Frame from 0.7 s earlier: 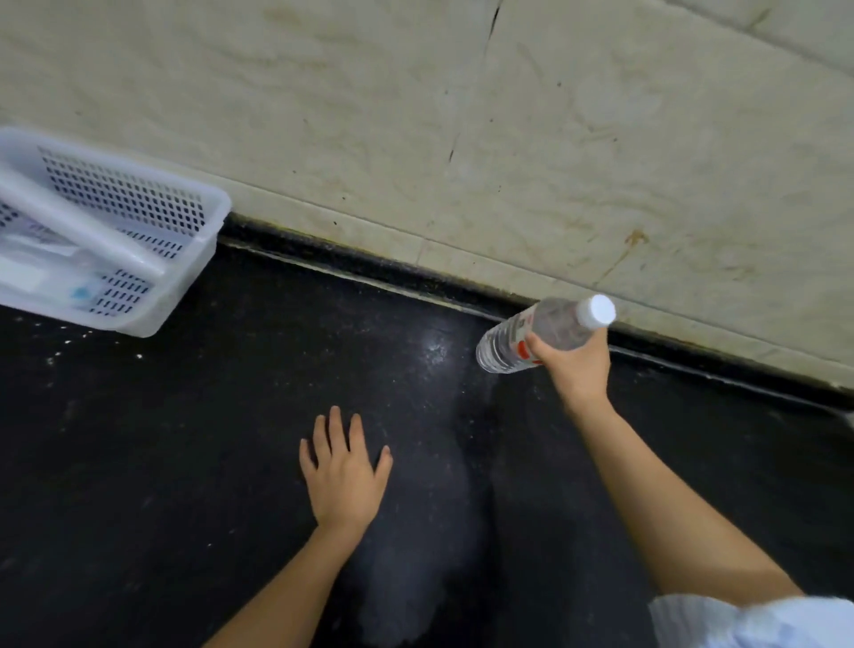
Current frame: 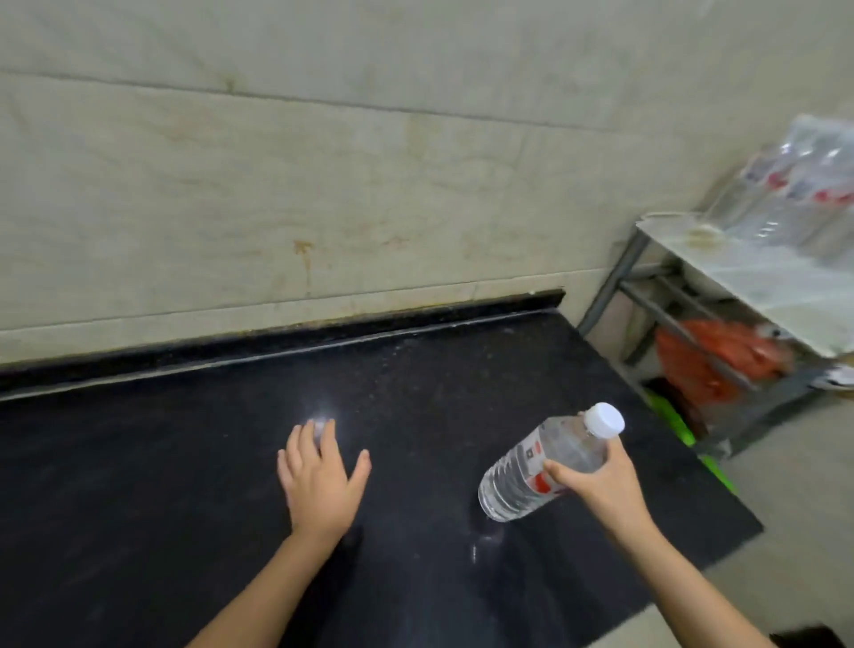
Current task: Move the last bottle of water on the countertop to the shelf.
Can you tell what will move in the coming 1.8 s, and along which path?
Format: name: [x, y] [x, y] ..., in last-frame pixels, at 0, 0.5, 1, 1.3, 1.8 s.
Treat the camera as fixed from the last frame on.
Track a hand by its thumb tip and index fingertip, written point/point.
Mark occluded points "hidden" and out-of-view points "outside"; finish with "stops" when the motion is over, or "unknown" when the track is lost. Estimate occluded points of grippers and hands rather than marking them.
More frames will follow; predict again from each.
clear water bottle with white cap and red-and-white label: [547, 465] outside outside outside outside
left hand: [364, 452]/[330, 436] [810, 468]/[769, 414] outside outside outside/[848, 326]
right hand: [542, 469]/[566, 427] outside outside outside outside

